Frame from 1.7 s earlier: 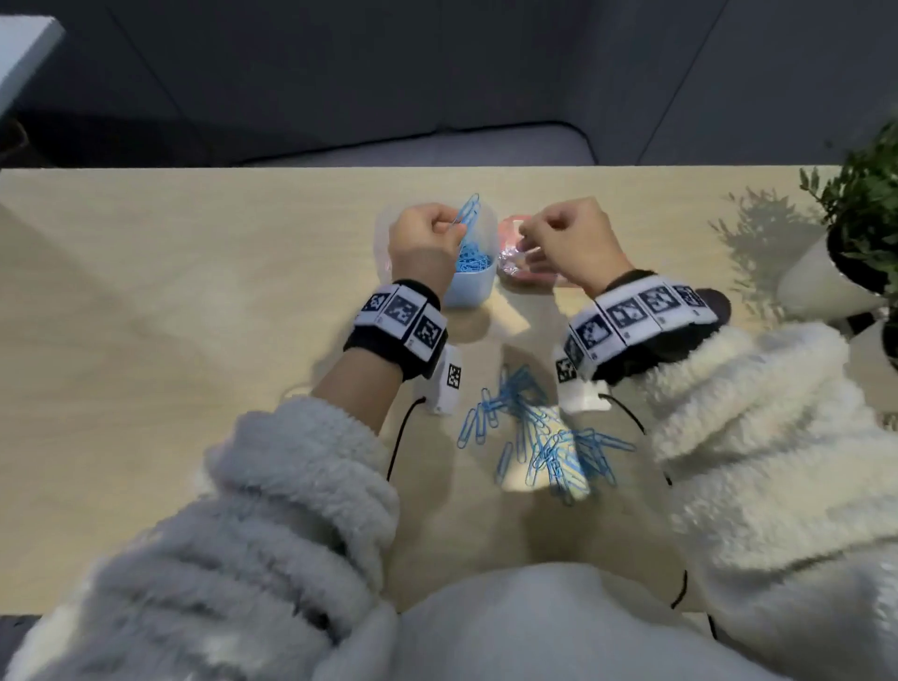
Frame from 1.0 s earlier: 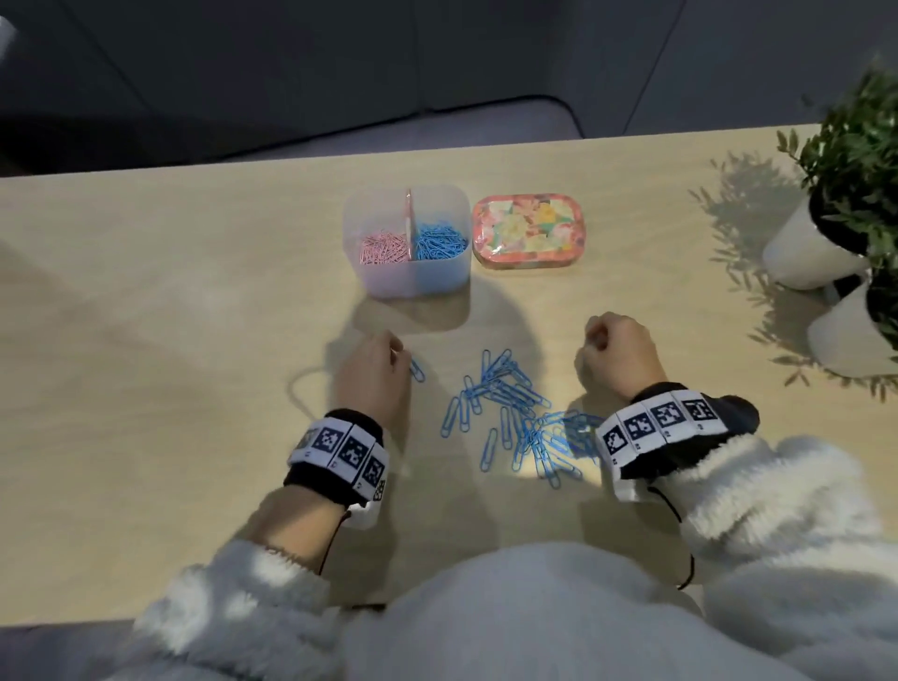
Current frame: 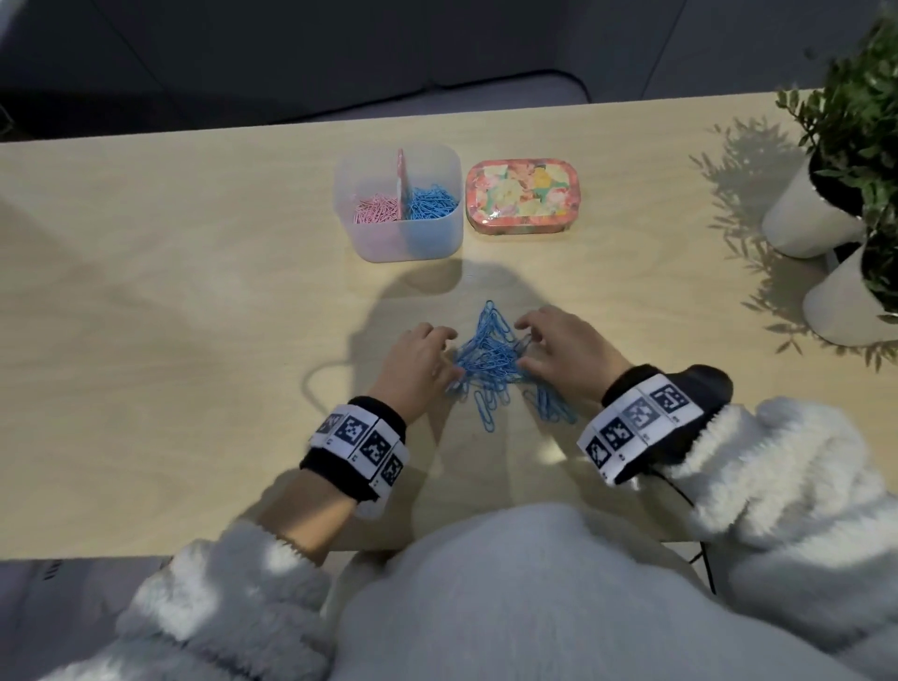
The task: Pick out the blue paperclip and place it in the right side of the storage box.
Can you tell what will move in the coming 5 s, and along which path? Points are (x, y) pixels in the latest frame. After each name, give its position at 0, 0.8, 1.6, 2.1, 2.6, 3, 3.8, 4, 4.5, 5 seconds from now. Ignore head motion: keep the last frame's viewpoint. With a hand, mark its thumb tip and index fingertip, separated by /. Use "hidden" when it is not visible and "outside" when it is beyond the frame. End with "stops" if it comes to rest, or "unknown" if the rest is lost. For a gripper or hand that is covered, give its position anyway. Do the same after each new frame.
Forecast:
bunch of blue paperclips: (490, 362) (481, 350) (468, 357) (468, 357) (476, 359) (485, 363) stops
small cluster of blue paperclips: (551, 404) (551, 404) (551, 404) (551, 404) (545, 394) (526, 401) (570, 357) hidden hidden hidden
few blue paperclips: hidden hidden hidden hidden hidden hidden (443, 353) (434, 345) (460, 334) (422, 289)
left hand: (465, 369)/(453, 334) (448, 370)/(454, 358) (431, 313)/(438, 309) (423, 174)/(432, 182) (445, 358)/(446, 322) (456, 354)/(462, 340) (439, 354)/(435, 345) (429, 347)/(431, 341) (459, 346)/(461, 336) (429, 292)/(422, 296)
right hand: (516, 359)/(515, 323) (499, 345)/(495, 337) (423, 187)/(444, 178) (538, 271)/(526, 275) (523, 403)/(556, 393) (532, 401)/(522, 404) (574, 336)/(558, 338) (572, 323)/(559, 330) (523, 323)/(533, 333) (431, 144)/(417, 151)

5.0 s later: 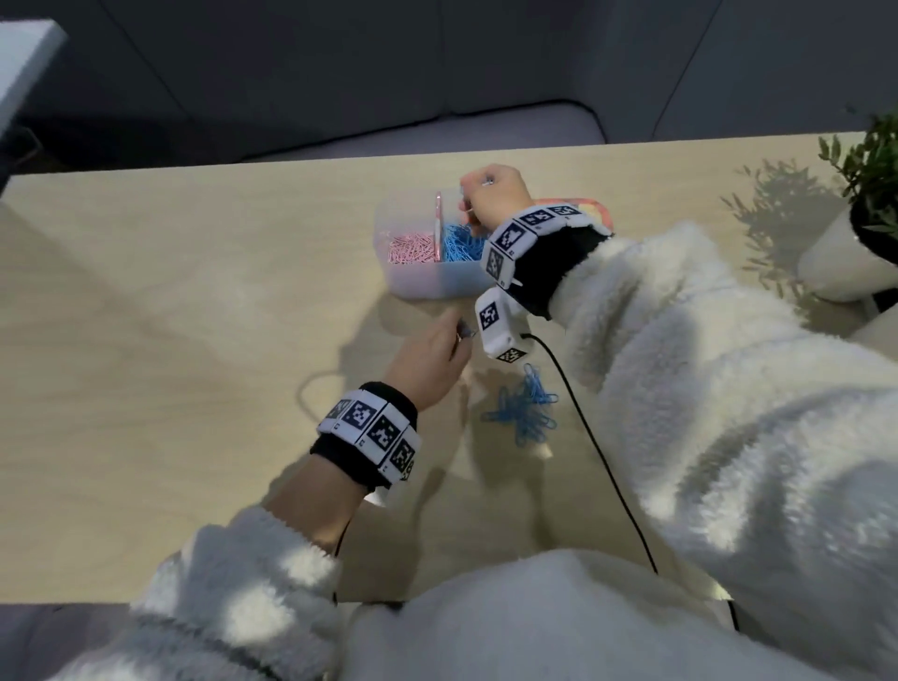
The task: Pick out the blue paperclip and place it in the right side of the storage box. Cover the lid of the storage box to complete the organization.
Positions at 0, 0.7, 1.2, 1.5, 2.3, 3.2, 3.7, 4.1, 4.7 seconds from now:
floral pink lid: (584, 212) (584, 212) (584, 212) (584, 212) (584, 212) (584, 212) (554, 231) (580, 246) (467, 251)
translucent divided storage box: (435, 246) (435, 246) (435, 246) (435, 246) (435, 246) (435, 246) (439, 244) (441, 257) (461, 303)
bunch of blue paperclips: (523, 409) (523, 409) (520, 402) (514, 413) (536, 275) hidden hidden hidden hidden
few blue paperclips: (462, 331) hidden hidden hidden hidden (464, 220) hidden hidden hidden
left hand: (469, 334)/(461, 339) (489, 257)/(494, 248) (507, 420)/(528, 365) (501, 414)/(510, 397) (482, 403)/(480, 395) (452, 229)/(455, 240) (386, 243)/(368, 211) (403, 267)/(375, 235) (393, 236)/(389, 222)
right hand: (472, 188)/(458, 194) (564, 298)/(551, 300) (512, 425)/(524, 379) (534, 408)/(519, 404) (538, 279)/(544, 279) (593, 253)/(580, 263) (564, 240)/(608, 244) (615, 247)/(648, 219) (522, 223)/(527, 212)

